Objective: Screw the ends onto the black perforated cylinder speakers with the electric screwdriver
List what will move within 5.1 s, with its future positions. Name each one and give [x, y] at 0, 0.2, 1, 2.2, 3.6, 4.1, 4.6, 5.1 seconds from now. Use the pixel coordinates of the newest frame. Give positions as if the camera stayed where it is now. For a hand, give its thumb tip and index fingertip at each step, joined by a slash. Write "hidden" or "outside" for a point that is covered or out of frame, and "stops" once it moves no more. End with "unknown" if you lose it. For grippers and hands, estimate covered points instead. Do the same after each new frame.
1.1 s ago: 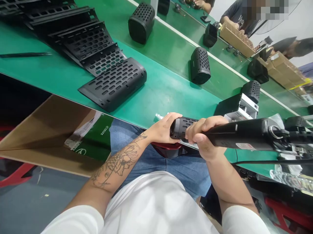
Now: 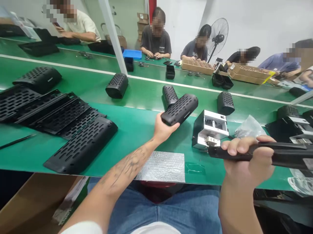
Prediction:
black electric screwdriver: [267, 153] [261, 139] [258, 148] [217, 186] [251, 139] [225, 156] [175, 188] [170, 193]
black perforated cylinder speaker: [180, 109] [198, 100] [201, 108] stops
black perforated cylinder speaker: [169, 96] [169, 96] [167, 96] [166, 161] [160, 164] [160, 164] [160, 164] [162, 162]
left hand: [177, 124]/[163, 111] [197, 110]/[185, 99] [179, 100]/[164, 92] [145, 172]/[163, 158] outside unknown
right hand: [265, 146]/[258, 138] [241, 130]/[245, 130] [239, 141]/[238, 140] [203, 198]/[197, 176] [244, 129]/[242, 132] unknown

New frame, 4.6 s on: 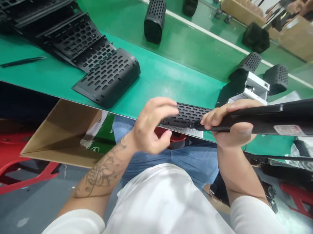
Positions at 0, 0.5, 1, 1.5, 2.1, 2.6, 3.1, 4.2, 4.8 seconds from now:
black electric screwdriver: [262, 120] [252, 124] [250, 133] [305, 101] [273, 136] [232, 121] [216, 125] outside [297, 124]
black perforated cylinder speaker: [186, 116] [187, 116] [185, 117] [188, 118] [190, 117] [187, 118] [185, 117] [192, 120] [185, 113]
left hand: [167, 144]/[182, 121] [169, 127]/[173, 100] [169, 127]/[169, 101] [169, 128]/[172, 104] [174, 129]/[174, 104] [177, 130]/[176, 105] [176, 131]/[175, 106] [193, 137]/[209, 116] [197, 129]/[204, 106]
right hand: [245, 126]/[229, 115] [217, 132]/[216, 125] [201, 142]/[205, 125] [297, 88]/[288, 96] [251, 146]/[239, 128] [180, 130]/[190, 119] [176, 135]/[185, 127] [294, 95]/[289, 102] [262, 123]/[255, 120]

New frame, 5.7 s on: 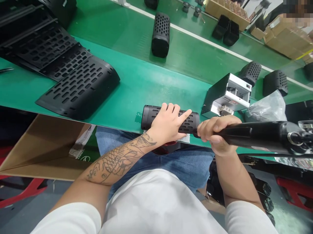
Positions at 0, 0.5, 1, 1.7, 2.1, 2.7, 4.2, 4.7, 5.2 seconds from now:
black electric screwdriver: [252, 135] [291, 113] [286, 126] [233, 138] [228, 141] [286, 105] [201, 132] [164, 142] [163, 144]
black perforated cylinder speaker: [170, 120] [174, 121] [177, 123] [176, 124] [176, 123] [179, 123] [171, 124] stops
left hand: [185, 132]/[188, 110] [188, 134]/[191, 110] [173, 135]/[182, 112] [175, 134]/[184, 112] [174, 133]/[182, 113] [176, 134]/[183, 113] [166, 137]/[166, 114] [168, 136]/[168, 113] [169, 139]/[169, 112]
right hand: [207, 137]/[215, 133] [266, 101]/[267, 104] [273, 117]/[271, 113] [186, 140]/[197, 136] [182, 145]/[190, 137] [264, 92]/[267, 99] [154, 148]/[164, 133] [144, 164]/[150, 135] [145, 165]/[156, 133]

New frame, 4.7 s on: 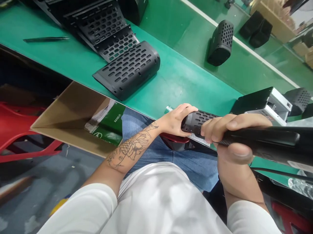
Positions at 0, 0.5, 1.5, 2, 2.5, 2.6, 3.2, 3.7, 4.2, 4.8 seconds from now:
black electric screwdriver: [262, 141] [256, 142] [250, 152] outside outside outside outside outside outside outside
black perforated cylinder speaker: [205, 125] [205, 125] [211, 126] [217, 110] [287, 61] [283, 62] [275, 74] stops
black perforated cylinder speaker: [221, 43] [221, 43] [221, 43] [221, 43] [221, 43] [221, 43] [269, 36] [199, 108] [201, 124] [199, 124]
left hand: [190, 134]/[199, 112] [190, 136]/[200, 111] [187, 139]/[195, 115] [184, 124]/[187, 98] [243, 78]/[236, 60] [243, 80]/[237, 62] [233, 59]/[219, 49] [173, 114]/[177, 92] [175, 128]/[184, 106] [174, 129]/[183, 106]
right hand: [228, 156]/[226, 131] [240, 158]/[227, 130] [205, 154]/[211, 147] outside outside/[304, 122] [306, 119]/[297, 123] outside outside [307, 168]/[295, 154] [267, 161]/[273, 159]

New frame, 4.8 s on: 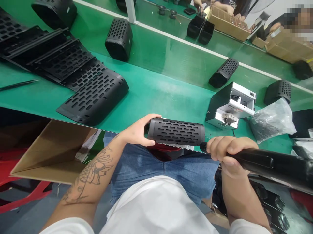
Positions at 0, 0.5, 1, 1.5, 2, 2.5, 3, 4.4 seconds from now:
black electric screwdriver: [262, 162] [297, 141] [290, 124] [258, 157] [239, 153] [265, 130] [279, 119] [191, 154]
left hand: [154, 142]/[161, 117] [154, 141]/[160, 117] [160, 143]/[162, 115] [163, 144]/[164, 117] [164, 145]/[165, 117] [162, 143]/[162, 118] [163, 141]/[161, 117] [169, 145]/[167, 116]
right hand: [222, 160]/[229, 157] [272, 134]/[265, 126] [276, 111]/[273, 116] [212, 157]/[216, 148] [191, 150]/[201, 149] unknown

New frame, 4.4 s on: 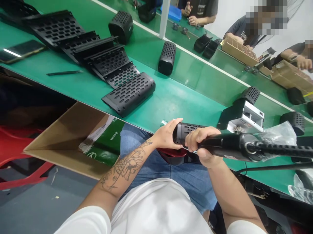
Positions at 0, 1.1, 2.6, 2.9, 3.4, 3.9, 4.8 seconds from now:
black electric screwdriver: [227, 145] [299, 141] [281, 148] [292, 133] [296, 154] [261, 146] [297, 140]
left hand: [181, 147]/[183, 120] [197, 153]/[213, 139] [199, 145]/[209, 127] [201, 145]/[208, 127] [189, 144]/[201, 125] stops
right hand: [196, 155]/[197, 143] [290, 129]/[280, 131] [265, 146]/[255, 141] [280, 120]/[277, 127] [290, 154]/[276, 145] [227, 142]/[228, 142] [272, 129]/[268, 128]

